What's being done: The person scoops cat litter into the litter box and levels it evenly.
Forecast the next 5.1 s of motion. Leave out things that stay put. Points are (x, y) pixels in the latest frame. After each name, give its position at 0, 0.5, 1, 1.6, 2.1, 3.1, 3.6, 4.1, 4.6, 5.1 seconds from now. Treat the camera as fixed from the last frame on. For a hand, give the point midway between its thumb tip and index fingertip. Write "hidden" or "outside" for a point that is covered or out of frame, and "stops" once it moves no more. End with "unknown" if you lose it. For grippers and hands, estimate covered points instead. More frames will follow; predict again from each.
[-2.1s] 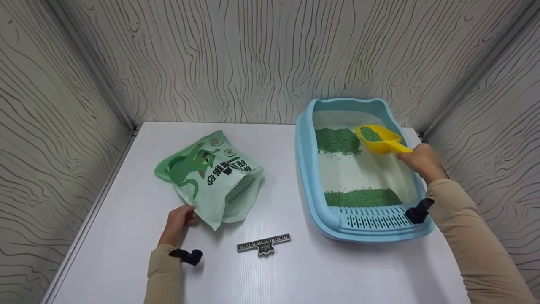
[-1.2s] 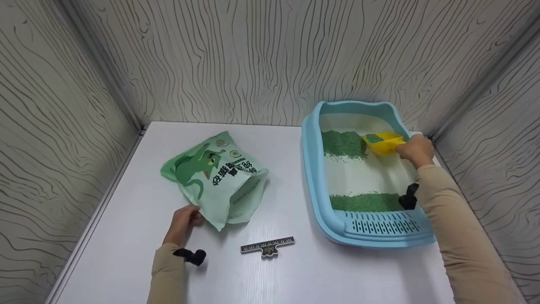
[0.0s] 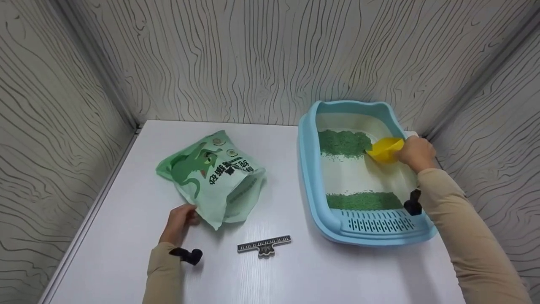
yellow plastic scoop: (389, 150) (391, 150) (383, 146) (369, 149) (356, 150) (330, 148) (344, 148) (372, 154) (372, 153) (365, 152)
right hand: (407, 159) (410, 162) (401, 166) (382, 172) (368, 175) (347, 174) (367, 179) (390, 185) (380, 181) (373, 180)

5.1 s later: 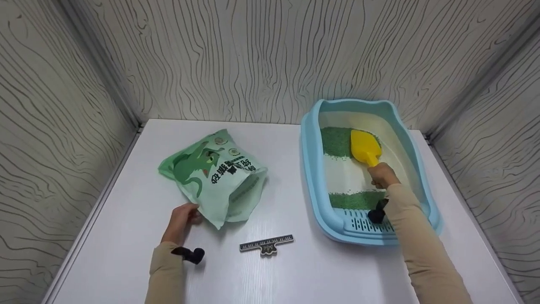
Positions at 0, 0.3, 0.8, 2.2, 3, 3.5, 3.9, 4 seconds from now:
yellow plastic scoop: (368, 151) (356, 149) (334, 151) (377, 154) (372, 155) (367, 152) (361, 153) (358, 152)
right hand: (376, 179) (367, 178) (349, 179) (390, 186) (384, 185) (382, 182) (377, 183) (375, 185)

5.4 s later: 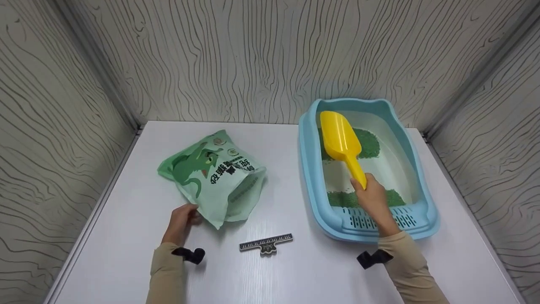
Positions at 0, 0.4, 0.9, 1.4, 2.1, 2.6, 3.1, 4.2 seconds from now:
yellow plastic scoop: (343, 144) (338, 141) (324, 139) (307, 141) (293, 143) (286, 150) (282, 157) (285, 160)
right hand: (362, 187) (356, 185) (343, 183) (327, 184) (310, 187) (302, 191) (294, 195) (295, 196)

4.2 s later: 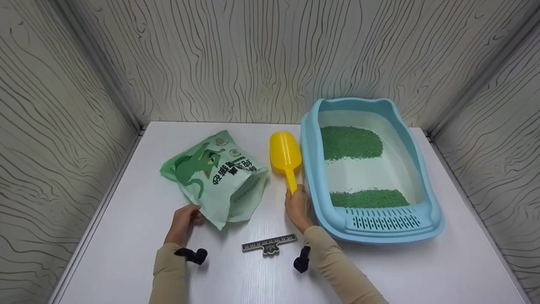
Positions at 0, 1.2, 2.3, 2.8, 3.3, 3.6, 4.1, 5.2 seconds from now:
left hand: (208, 216) (207, 217) (185, 217) (184, 219) (192, 220) (192, 219) (194, 216) (209, 202)
right hand: (298, 197) (297, 202) (294, 193) (279, 194) (266, 196) (265, 196) (268, 195) (279, 198)

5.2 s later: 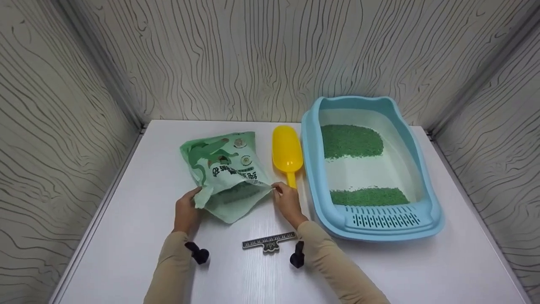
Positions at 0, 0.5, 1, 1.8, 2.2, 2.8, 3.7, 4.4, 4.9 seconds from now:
left hand: (209, 199) (202, 212) (194, 220) (196, 216) (197, 221) stops
right hand: (279, 195) (275, 195) (278, 196) (280, 194) (279, 195) (280, 196) (281, 196) (284, 214) (286, 223)

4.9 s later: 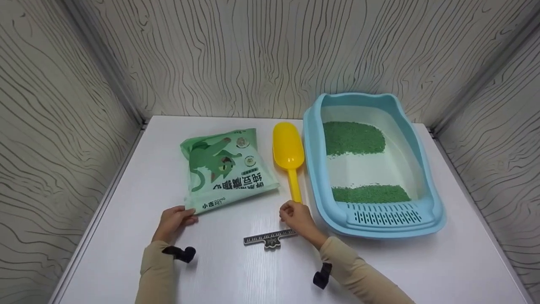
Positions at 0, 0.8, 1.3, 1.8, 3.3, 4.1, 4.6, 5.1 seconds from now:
metal sealing clip: (271, 239) (271, 239) (270, 238) (267, 235) (247, 218) (240, 208) (239, 202) (239, 198)
right hand: (288, 220) (288, 248) (281, 255) (279, 249) (258, 231) (250, 222) (250, 215) (250, 211)

